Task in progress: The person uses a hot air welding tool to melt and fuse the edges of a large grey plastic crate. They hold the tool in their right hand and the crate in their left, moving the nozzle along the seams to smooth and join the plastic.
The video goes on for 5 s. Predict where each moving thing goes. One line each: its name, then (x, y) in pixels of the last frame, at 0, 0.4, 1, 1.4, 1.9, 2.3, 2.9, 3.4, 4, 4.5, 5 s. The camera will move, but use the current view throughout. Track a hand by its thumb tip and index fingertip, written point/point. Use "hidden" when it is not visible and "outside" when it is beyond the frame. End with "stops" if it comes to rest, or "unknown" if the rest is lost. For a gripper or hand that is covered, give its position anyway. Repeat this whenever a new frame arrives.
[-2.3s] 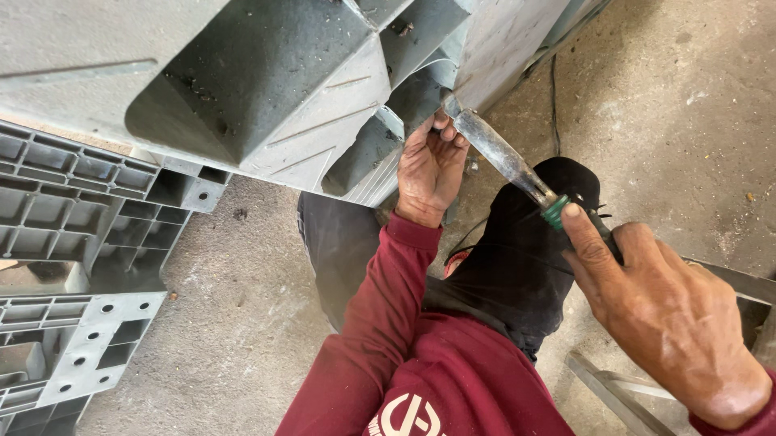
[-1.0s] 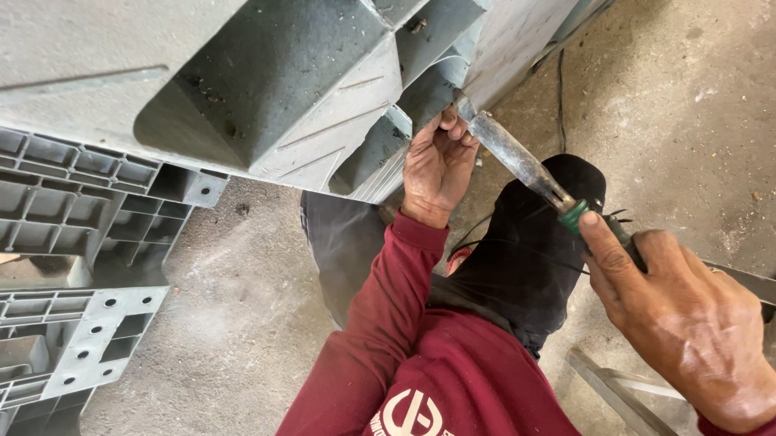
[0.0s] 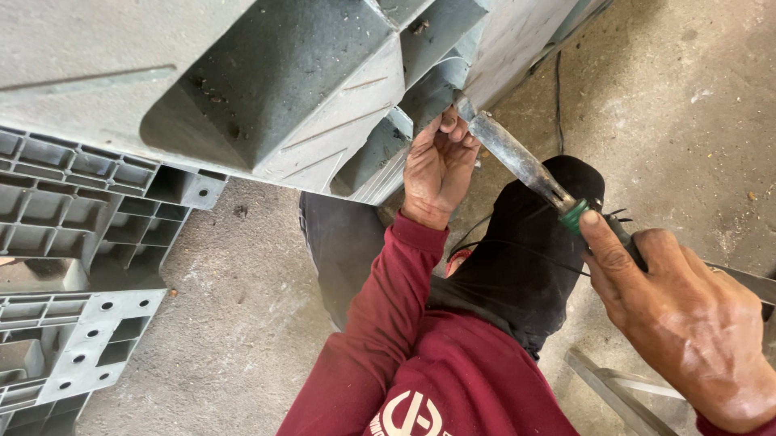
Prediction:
green-handled plastic welding iron: (569, 210) (569, 227) (571, 214) (581, 207) (584, 204) (558, 221) (545, 210) (533, 221) (532, 219) (543, 223) (534, 224)
right hand: (595, 266)/(586, 209) (593, 278)/(593, 237) (592, 265)/(590, 220) (605, 264)/(592, 211) (616, 262)/(604, 210) (580, 273)/(587, 228) (565, 269)/(570, 215) (547, 281)/(557, 222) (545, 278)/(555, 219) (565, 282)/(572, 231) (557, 278)/(561, 228)

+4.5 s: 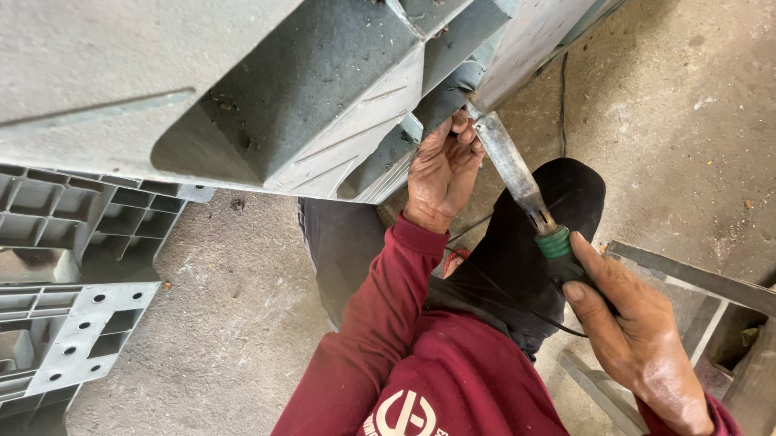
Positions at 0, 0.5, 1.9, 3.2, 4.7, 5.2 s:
green-handled plastic welding iron: (548, 230) (539, 231) (539, 229) (535, 240) stops
left hand: (440, 120)/(450, 119) (442, 123)/(451, 132) (443, 129)/(449, 124) (457, 138)/(464, 119) stops
right hand: (568, 291)/(576, 240) (560, 287)/(565, 236) (565, 285)/(571, 237) (559, 304)/(569, 240) (567, 308)/(571, 255) (558, 303)/(564, 239)

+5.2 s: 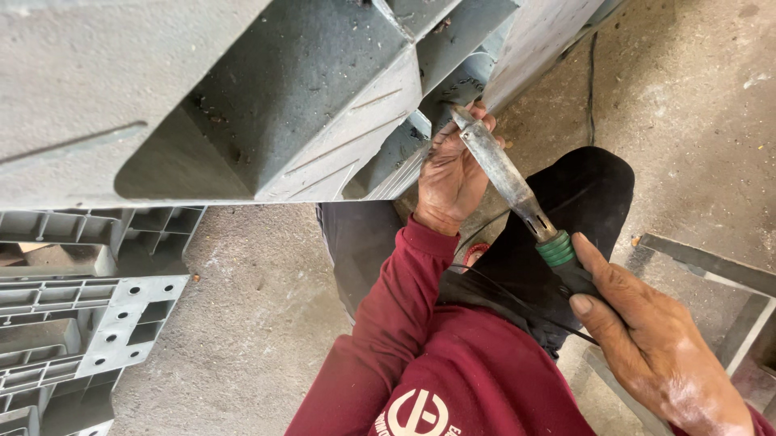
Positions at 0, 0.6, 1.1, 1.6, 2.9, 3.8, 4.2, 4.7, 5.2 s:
green-handled plastic welding iron: (549, 237) (562, 226) (565, 223) (574, 226) (582, 217) (567, 234) (553, 238) (546, 236) (549, 224)
left hand: (467, 130)/(471, 112) (461, 128)/(468, 108) (461, 129)/(469, 109) (468, 124)/(479, 109) (465, 136)/(477, 118) (463, 197)/(446, 168) (462, 187)/(421, 142) (439, 192)/(439, 191) (548, 282)/(582, 282)
right hand: (575, 303)/(583, 236) (600, 293)/(603, 223) (596, 293)/(607, 222) (610, 295)/(613, 239) (622, 271)/(614, 215) (603, 286)/(597, 236) (584, 292)/(585, 240) (578, 290)/(578, 238) (655, 298)/(592, 242)

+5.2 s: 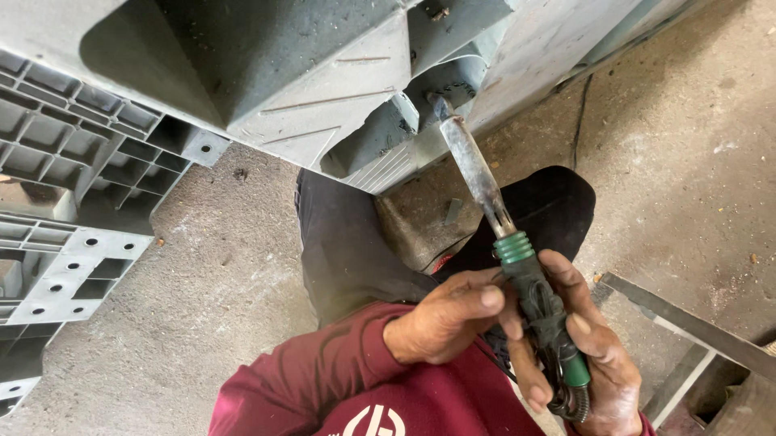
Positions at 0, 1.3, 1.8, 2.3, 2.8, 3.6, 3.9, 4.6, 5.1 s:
green-handled plastic welding iron: (507, 234) (510, 223) (510, 224) (510, 219) (513, 216) (510, 207) stops
left hand: (494, 290)/(529, 297) (419, 179)/(386, 138) (425, 179)/(394, 132) (420, 153)/(408, 126) (426, 132)/(408, 130) (424, 128)/(404, 125) (423, 129)/(407, 126) stops
right hand: (590, 319)/(544, 259) (520, 319)/(550, 286) (516, 325)/(541, 287) (514, 323)/(537, 287) (514, 319)/(537, 283) (502, 312)/(535, 272) stops

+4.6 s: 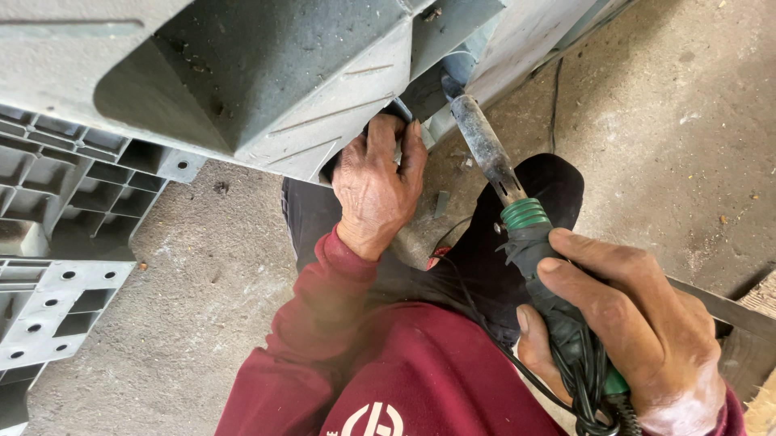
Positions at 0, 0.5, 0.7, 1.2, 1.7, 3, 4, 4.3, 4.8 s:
green-handled plastic welding iron: (518, 201) (520, 199) (522, 197) (518, 210) (521, 200) (509, 210) (540, 227) (526, 211) (519, 210)
left hand: (418, 128)/(401, 129) (417, 129)/(403, 131) (415, 133)/(400, 125) (406, 133)/(395, 112) (408, 134)/(396, 108) (408, 134)/(394, 111) (397, 135)/(391, 114) stops
right hand: (522, 310)/(547, 267) (524, 304)/(551, 265) (526, 301)/(552, 262) (542, 315)/(566, 271) (538, 307)/(558, 259) (511, 321)/(533, 275) (553, 345)/(584, 305) (533, 315)/(568, 284) (527, 311)/(563, 283)

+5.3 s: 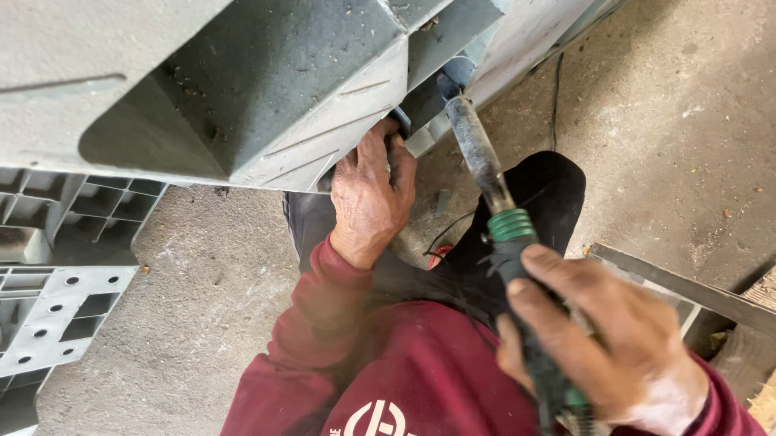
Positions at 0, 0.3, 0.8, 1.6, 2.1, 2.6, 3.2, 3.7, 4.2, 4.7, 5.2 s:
green-handled plastic welding iron: (506, 212) (508, 215) (525, 221) (512, 217) (516, 230) (503, 206) (525, 210) (541, 249) (496, 246) (489, 245) (466, 230)
left hand: (397, 144)/(391, 121) (395, 143)/(391, 122) (393, 144)/(388, 126) (376, 160)/(378, 150) (373, 160)/(380, 151) (372, 161)/(380, 152) (388, 179)/(396, 173) (528, 330)/(540, 339) (511, 331)/(507, 303) (443, 211)/(394, 204) (421, 126)/(336, 89)
right hand: (498, 325)/(517, 284) (498, 331)/(518, 285) (530, 330)/(551, 299) (533, 326)/(551, 288) (546, 329)/(561, 294) (526, 315)/(535, 275) (537, 313)/(552, 278) (530, 327)/(562, 316) (505, 318)/(516, 262) (483, 281)/(470, 264) (471, 267)/(453, 253)

